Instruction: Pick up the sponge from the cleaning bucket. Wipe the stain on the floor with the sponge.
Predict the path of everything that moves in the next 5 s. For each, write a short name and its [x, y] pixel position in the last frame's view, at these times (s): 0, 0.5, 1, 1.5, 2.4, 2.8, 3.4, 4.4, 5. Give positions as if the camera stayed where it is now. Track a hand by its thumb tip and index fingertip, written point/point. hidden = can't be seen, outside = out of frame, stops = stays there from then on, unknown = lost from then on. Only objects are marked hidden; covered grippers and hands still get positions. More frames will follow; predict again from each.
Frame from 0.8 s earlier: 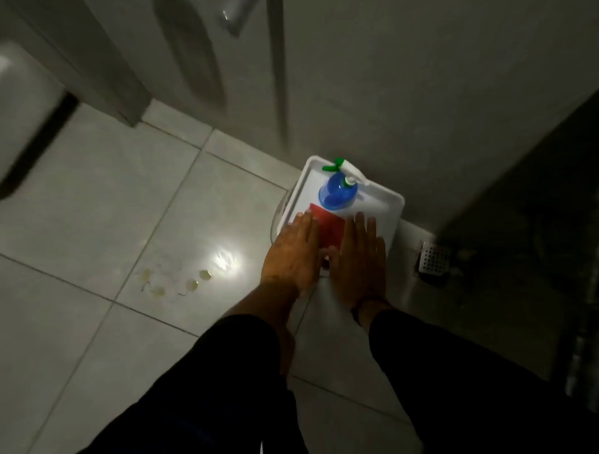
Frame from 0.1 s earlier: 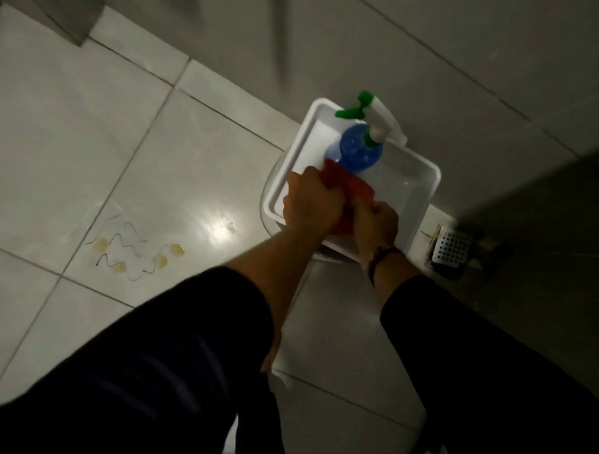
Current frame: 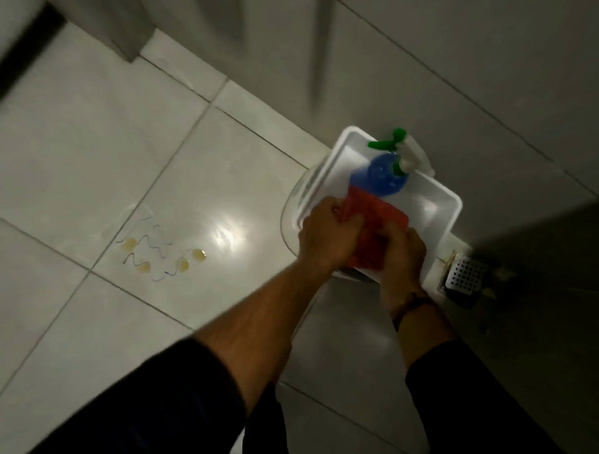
red sponge: [372, 227] [187, 299] [159, 202] [94, 244] [154, 252] [185, 281] [193, 213] [178, 309] [206, 278]
left hand: [360, 215]/[354, 212] [146, 295]/[144, 280] [112, 309]/[86, 301] [117, 310]/[89, 302] stops
right hand: [380, 229]/[376, 225] [178, 276]/[177, 272] [161, 214]/[160, 190] [87, 268]/[84, 238] [148, 262]/[153, 235] [181, 290]/[185, 261] [185, 216]/[203, 198] [184, 327]/[170, 312] [208, 289]/[199, 270]

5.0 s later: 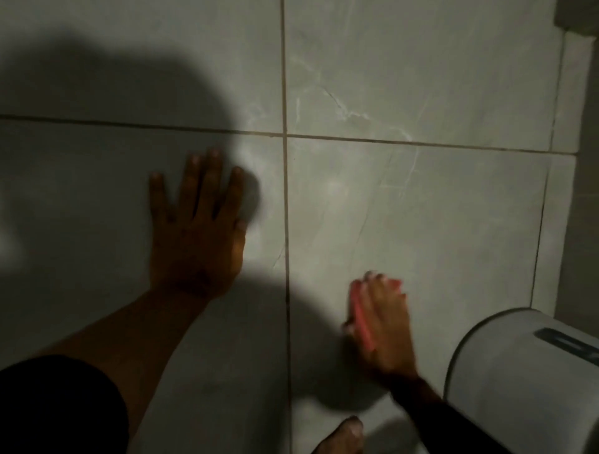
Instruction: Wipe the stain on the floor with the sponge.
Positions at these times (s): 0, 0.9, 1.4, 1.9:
red sponge: [372, 311] [308, 215] [339, 161] [390, 212]
right hand: [349, 317]/[356, 281] [309, 223]/[318, 183] [319, 171]/[331, 128] [352, 224]/[380, 196]

